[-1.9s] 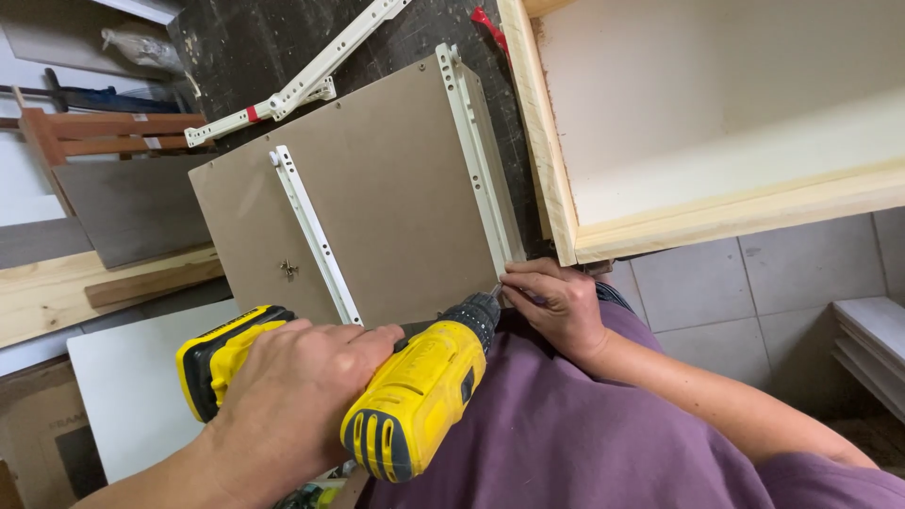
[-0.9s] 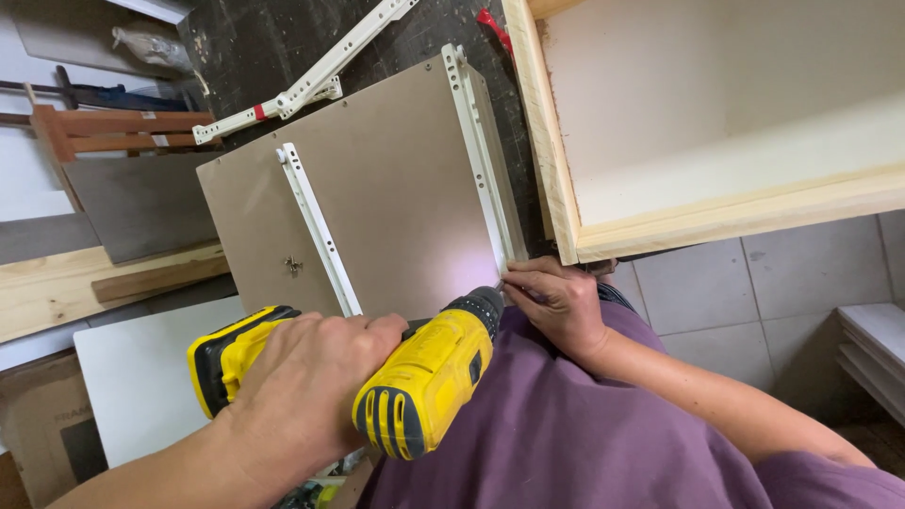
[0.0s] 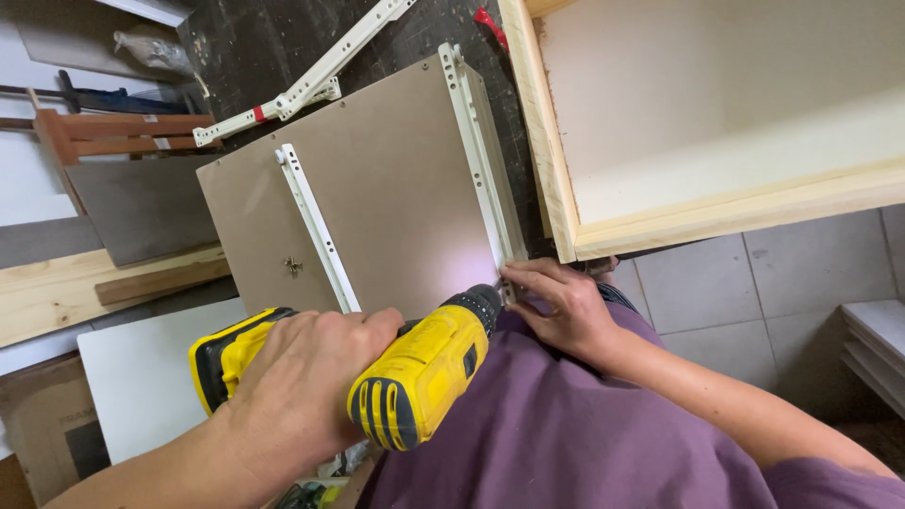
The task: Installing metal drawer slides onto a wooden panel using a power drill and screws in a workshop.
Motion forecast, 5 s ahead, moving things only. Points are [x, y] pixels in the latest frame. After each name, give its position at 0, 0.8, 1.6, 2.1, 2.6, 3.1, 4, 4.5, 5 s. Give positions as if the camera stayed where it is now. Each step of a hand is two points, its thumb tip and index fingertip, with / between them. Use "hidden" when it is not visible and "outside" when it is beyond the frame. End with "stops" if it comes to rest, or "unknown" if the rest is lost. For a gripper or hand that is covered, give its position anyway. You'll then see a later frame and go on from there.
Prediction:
yellow cordless drill: [393, 359] [391, 356] [399, 353] [397, 339] [235, 427] [242, 492] [256, 424] [332, 376] [316, 370]
left hand: [374, 376]/[370, 371] [372, 380]/[368, 367] [383, 377]/[367, 374] [404, 375]/[373, 381] [280, 433]/[257, 407] [273, 477]/[251, 479] [275, 439]/[280, 435] [363, 406]/[356, 379] [341, 396]/[331, 385]
right hand: [507, 301]/[501, 271] [508, 301]/[508, 265] [509, 302]/[508, 266] [510, 300]/[511, 263] [483, 302]/[488, 285] [299, 283]/[297, 277] [427, 234]/[418, 233] [521, 227]/[510, 224] [497, 238]/[498, 231]

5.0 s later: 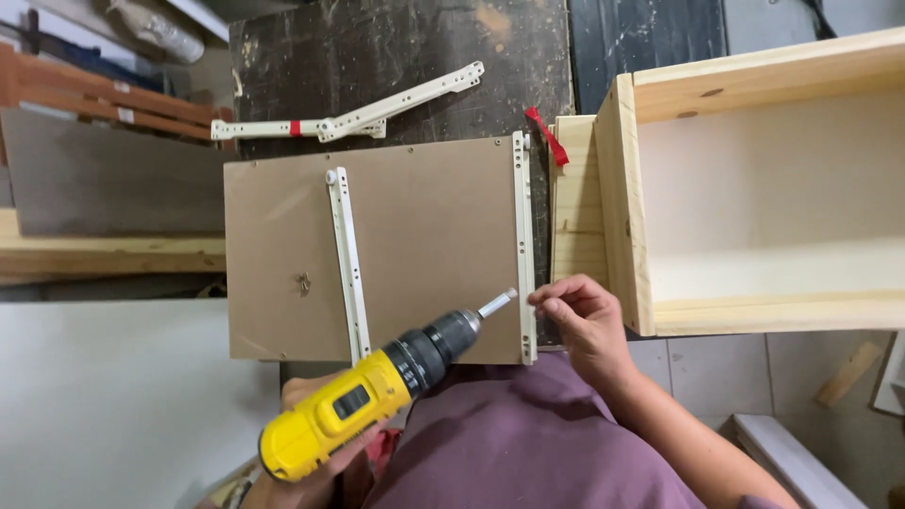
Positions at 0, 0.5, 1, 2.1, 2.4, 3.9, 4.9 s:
yellow cordless drill: [365, 396] [305, 396] [320, 367] [437, 117] [481, 93] [478, 75] [487, 77]
small screw: [532, 301] [492, 307] [495, 295] hidden hidden hidden hidden
left hand: [389, 427]/[376, 415] [323, 418]/[306, 415] [326, 395]/[325, 371] [422, 185]/[385, 149] [455, 146]/[427, 145] [436, 122]/[427, 139] [440, 119]/[439, 130]
right hand: [547, 303]/[549, 297] [497, 310]/[498, 304] [498, 294]/[495, 295] [523, 152]/[516, 148] [512, 150]/[509, 144] [509, 150]/[506, 138] [504, 140]/[508, 124]

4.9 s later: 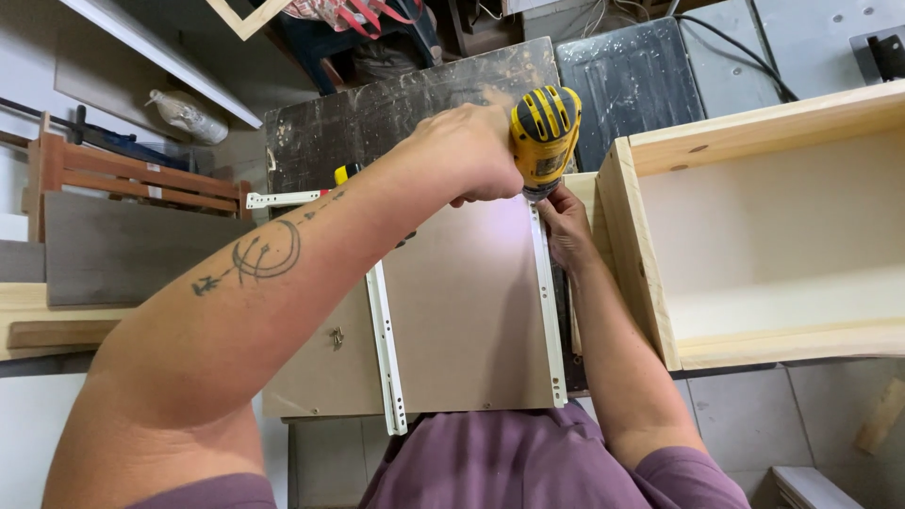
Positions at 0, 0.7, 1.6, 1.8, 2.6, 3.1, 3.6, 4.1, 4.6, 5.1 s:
yellow cordless drill: [534, 141] [527, 142] [519, 140] [517, 142] [498, 144] [316, 291] [177, 473] [188, 505] [196, 466] [268, 455]
left hand: [496, 177]/[492, 187] [491, 173]/[487, 186] [489, 178]/[484, 186] [490, 185]/[487, 191] [500, 187]/[487, 171] [350, 329]/[359, 273] [222, 476]/[219, 488] outside [233, 475]/[228, 492] [297, 479]/[297, 462]
right hand: [531, 195]/[532, 181] [532, 193]/[533, 183] [535, 192]/[534, 189] [535, 191]/[534, 189] [525, 227]/[537, 217] [534, 232]/[544, 228] [403, 347]/[404, 343] [360, 337]/[347, 335] [343, 326]/[344, 328] [448, 336]/[459, 337]

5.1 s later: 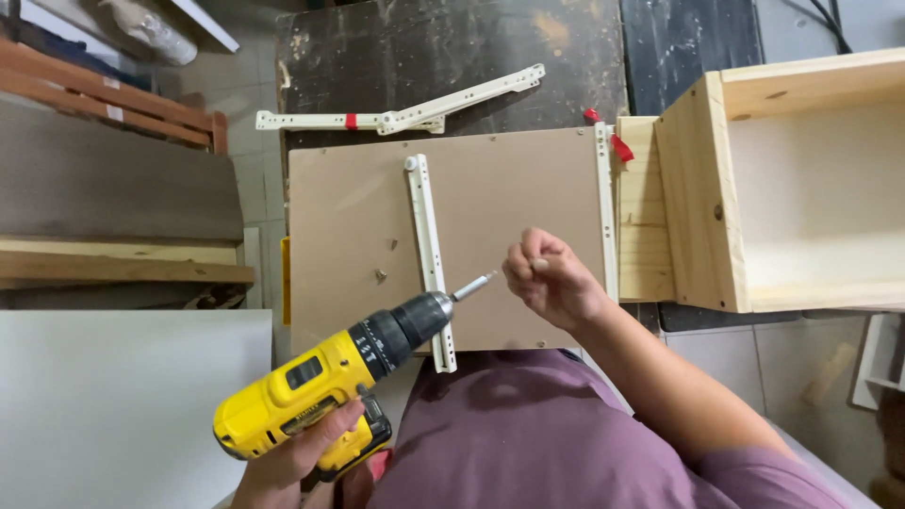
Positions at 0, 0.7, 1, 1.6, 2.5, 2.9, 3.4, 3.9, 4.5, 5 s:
yellow cordless drill: [322, 385] [409, 362] [456, 348] [557, 308] [596, 258] [590, 266] [658, 182] [660, 179] [667, 174] [679, 180]
small screw: hidden [656, 270] [641, 275] [645, 289] [650, 266] [645, 263] hidden hidden hidden hidden
left hand: [355, 410]/[352, 392] [436, 393]/[414, 356] [468, 385]/[430, 333] [564, 345]/[556, 320] [586, 310]/[576, 285] [573, 304]/[568, 279] [660, 226]/[600, 226] [661, 223]/[602, 222] [669, 216]/[615, 215] [667, 211]/[624, 209]
right hand: [531, 264]/[539, 266] [655, 270]/[651, 266] [640, 274]/[632, 274] [648, 286]/[633, 288] [638, 268]/[646, 259] [636, 266]/[640, 256] [611, 223]/[609, 220] [602, 223]/[604, 227] stops

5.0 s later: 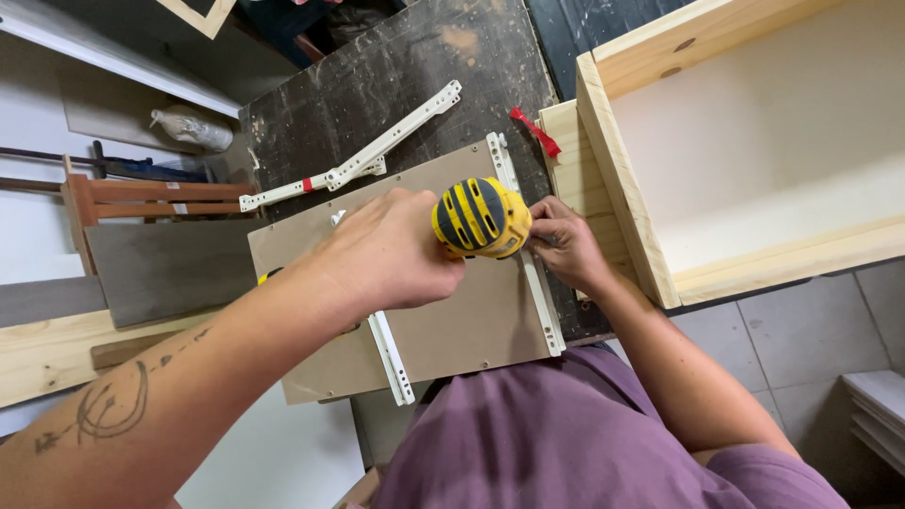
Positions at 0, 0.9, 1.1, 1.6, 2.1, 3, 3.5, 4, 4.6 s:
yellow cordless drill: [470, 225] [468, 224] [469, 222] [468, 220] [461, 218] [461, 220] [455, 223] [395, 278] [484, 297]
left hand: [451, 264]/[429, 263] [439, 264]/[423, 265] [440, 263]/[427, 263] [452, 256]/[437, 257] [453, 254]/[434, 260] [444, 260]/[435, 267] [456, 264]/[435, 283] [398, 321]/[382, 305] [465, 313]/[461, 276]
right hand: [519, 242]/[519, 242] [522, 241]/[519, 240] [521, 242]/[519, 241] [521, 240]/[520, 239] [519, 241]/[518, 238] [516, 241]/[515, 235] [518, 238]/[518, 233] [539, 322]/[553, 281] [551, 327]/[558, 306]

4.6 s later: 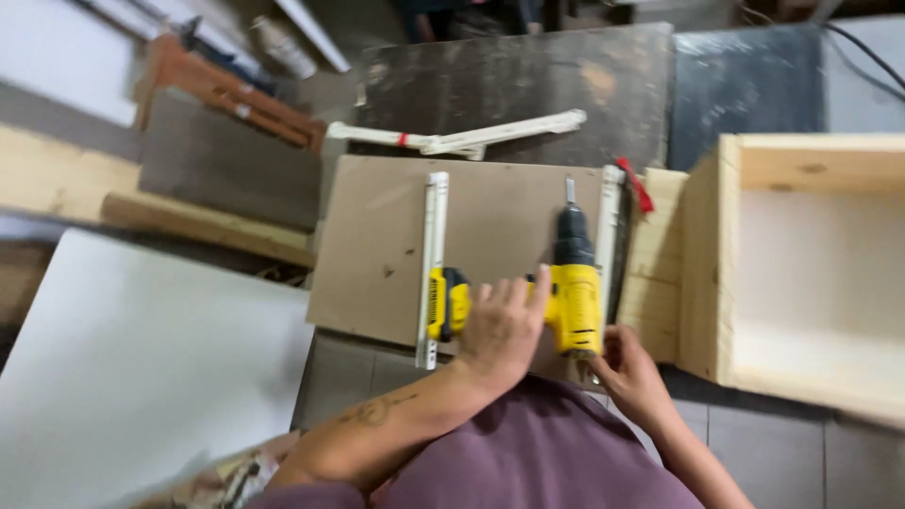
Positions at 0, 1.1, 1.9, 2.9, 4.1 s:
white metal drawer slide: [431, 269] [426, 269] [345, 271] [228, 239] [290, 230]
left hand: [530, 304]/[545, 267] [425, 294]/[424, 295] [361, 311]/[372, 295] [252, 259]/[265, 259] [323, 240]/[334, 227]
right hand: [585, 354]/[596, 339] [495, 360]/[501, 354] [364, 361]/[368, 369] [288, 321]/[287, 329] [291, 324]/[284, 306]

